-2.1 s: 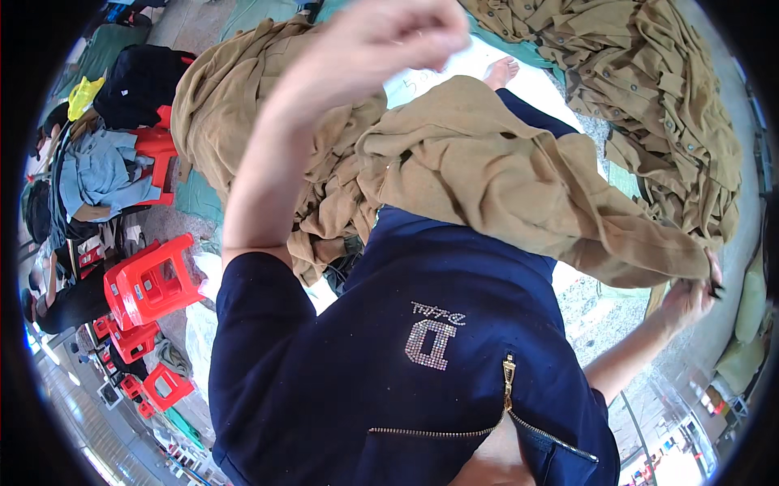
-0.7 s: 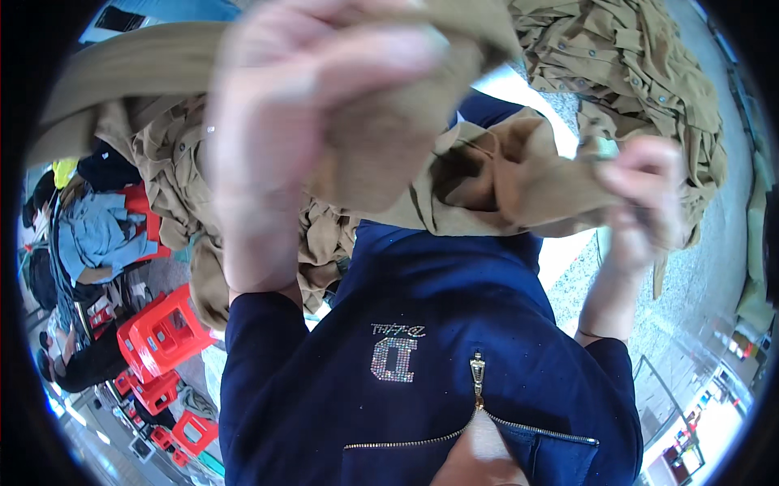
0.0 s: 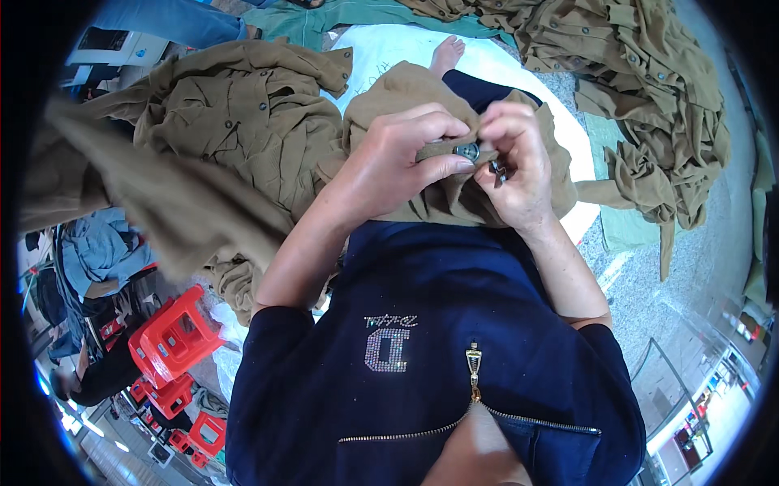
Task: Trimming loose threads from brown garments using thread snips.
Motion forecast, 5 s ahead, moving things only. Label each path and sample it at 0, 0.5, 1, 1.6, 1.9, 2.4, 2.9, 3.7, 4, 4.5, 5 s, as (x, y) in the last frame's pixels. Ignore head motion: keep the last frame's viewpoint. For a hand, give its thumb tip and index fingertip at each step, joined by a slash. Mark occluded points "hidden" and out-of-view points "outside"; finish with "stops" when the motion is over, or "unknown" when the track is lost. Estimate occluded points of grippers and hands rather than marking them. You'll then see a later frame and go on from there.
black thread snips: (499, 173) (499, 163) (501, 182) (477, 124) (481, 125) (476, 147) (475, 143) (515, 161) (493, 131) (491, 131) (513, 209)
brown buttoned cardigan: (450, 158) (451, 159) (453, 155) (452, 153) (447, 153) (448, 155) (448, 152) (444, 156) (441, 156) (434, 158) (446, 151)
left hand: (464, 167)/(462, 137) (459, 162)/(459, 136) (450, 158)/(457, 143) (433, 138)/(431, 120) (432, 133)/(429, 119) (438, 141)/(429, 126) (442, 150)/(433, 135) (393, 167)/(389, 158) (363, 184)/(363, 167) (332, 171)/(333, 170) (447, 130)/(448, 124)
right hand: (466, 161)/(475, 136) (472, 162)/(487, 152) (482, 162)/(479, 151) (475, 136)/(478, 114) (482, 140)/(483, 123) (478, 161)/(484, 144) (482, 156)/(488, 143) (506, 171)/(514, 156) (490, 132)/(489, 124) (494, 141)/(483, 123) (506, 160)/(502, 151)

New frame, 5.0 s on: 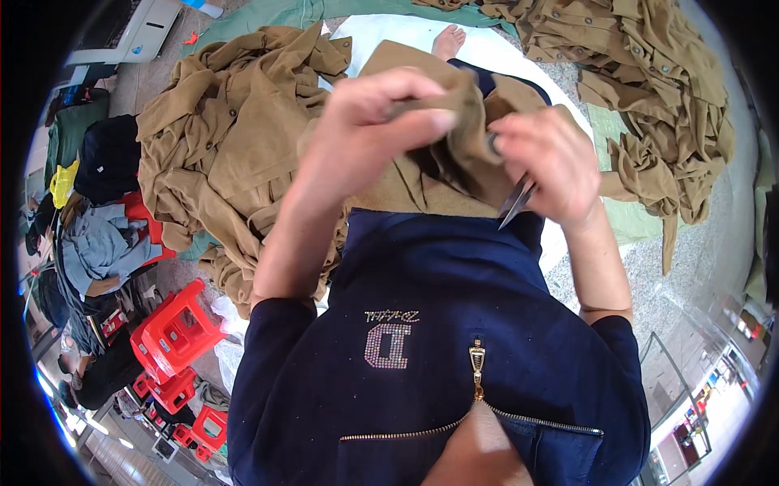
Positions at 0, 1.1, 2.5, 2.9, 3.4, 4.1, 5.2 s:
black thread snips: (517, 199) (493, 158) (501, 134) (512, 128) (682, 130) (505, 197) (519, 183)
brown buttoned cardigan: (448, 140) (454, 131) (445, 142) (443, 145) (452, 115) (473, 135) (474, 133)
left hand: (449, 117)/(450, 111) (459, 162)/(458, 139) (365, 178)/(353, 171) (333, 153)/(320, 154) outside (485, 142)/(481, 124) (463, 147)/(479, 124)
right hand: (510, 149)/(507, 139) (470, 156)/(477, 137) (511, 150)/(485, 123) (505, 136)/(494, 123) (657, 125)/(650, 106) (500, 161)/(501, 152) (506, 147)/(514, 140)

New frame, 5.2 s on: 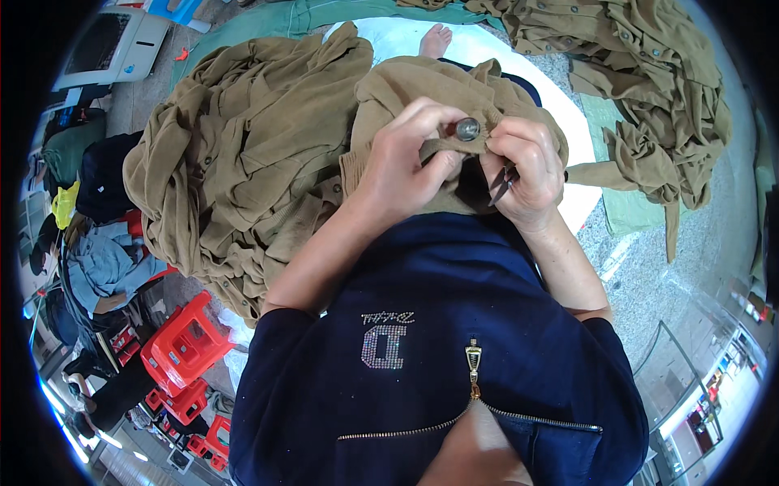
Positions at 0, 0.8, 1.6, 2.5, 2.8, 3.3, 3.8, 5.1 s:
black thread snips: (502, 183) (503, 133) (537, 141) (556, 123) (544, 164) (541, 183) (591, 198) (478, 182)
left hand: (444, 150)/(458, 127) (457, 148)/(467, 129) (444, 134)/(448, 116) (466, 153)/(465, 141) (431, 130)/(429, 117) (373, 194)/(375, 173) (331, 177)/(321, 169) (435, 187)/(430, 167)
right hand: (487, 147)/(492, 141) (514, 144)/(516, 121) (510, 158)/(524, 124) (528, 119)/(528, 122) (528, 170)/(536, 153) (522, 184)/(525, 173) (569, 169)/(582, 167) (451, 178)/(458, 145)

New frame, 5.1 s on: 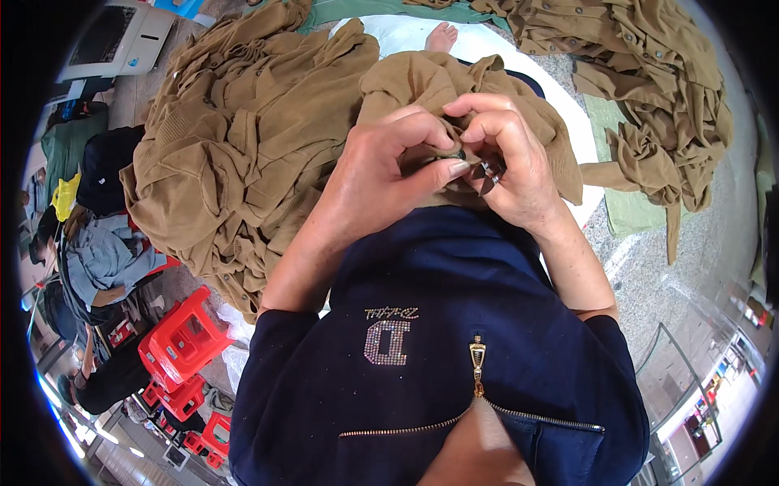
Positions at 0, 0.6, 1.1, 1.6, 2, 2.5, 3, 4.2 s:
black thread snips: (487, 171) (460, 159) (475, 149) (482, 155) (481, 139) (477, 137) (506, 170) (516, 133)
brown buttoned cardigan: (460, 122) (441, 109) (432, 116) (450, 121) stops
left hand: (444, 175)/(440, 155) (440, 168)/(439, 156) (446, 173)/(440, 158) (425, 149)/(422, 148) (425, 151)/(413, 141) (441, 188)/(441, 186) (425, 150)/(429, 131) (488, 145)/(499, 133)
right hand: (460, 167)/(469, 133) (449, 169)/(442, 131) (460, 161)/(462, 143) (457, 148)/(462, 141) (475, 157)/(467, 117) (484, 156)/(419, 131) (500, 150)/(487, 133) (522, 150)/(521, 116)

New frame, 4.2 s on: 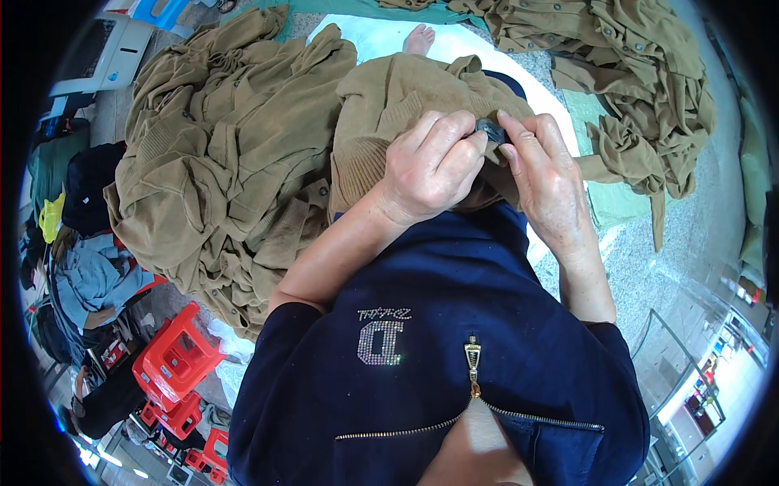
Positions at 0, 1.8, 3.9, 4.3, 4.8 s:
black thread snips: (498, 135) (732, 202) outside (539, 141) (539, 196)
brown buttoned cardigan: (426, 128) (215, 131) hidden hidden hidden
brown buttoned cardigan: hidden hidden (355, 131) (423, 143) (465, 138)
left hand: (470, 149)/(481, 137) (241, 162)/(215, 154) (140, 110)/(158, 96) (318, 98)/(315, 85) (355, 83)/(361, 72)
right hand: (504, 152)/(503, 118) (734, 194)/(731, 190) outside (530, 139)/(530, 132) (542, 191)/(548, 183)

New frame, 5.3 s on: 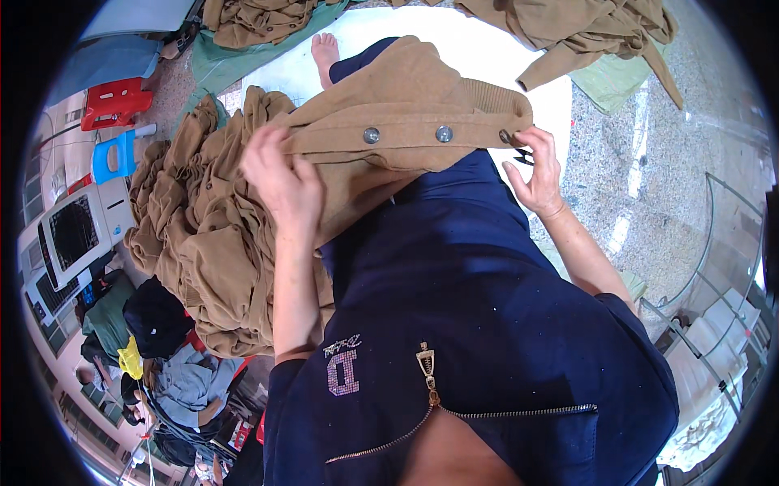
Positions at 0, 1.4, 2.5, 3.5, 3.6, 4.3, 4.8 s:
black thread snips: (523, 154) (459, 122) (509, 54) (411, 81) (423, 69) (671, 28) (653, 31)
brown buttoned cardigan: (377, 136) (359, 142) (370, 125) (346, 159) (347, 154) (375, 144) (369, 145)
left hand: (294, 159)/(285, 130) (430, 129)/(432, 130) (363, 139)/(362, 139) (274, 191)/(266, 176) (284, 191)/(276, 175) (327, 247)/(319, 246) (305, 235)/(298, 227)
right hand: (512, 160)/(519, 135) (463, 128)/(468, 120) (486, 51)/(491, 42) (409, 90)/(396, 80) (417, 77)/(405, 66) (646, 14)/(642, 2) (628, 16)/(626, 6)

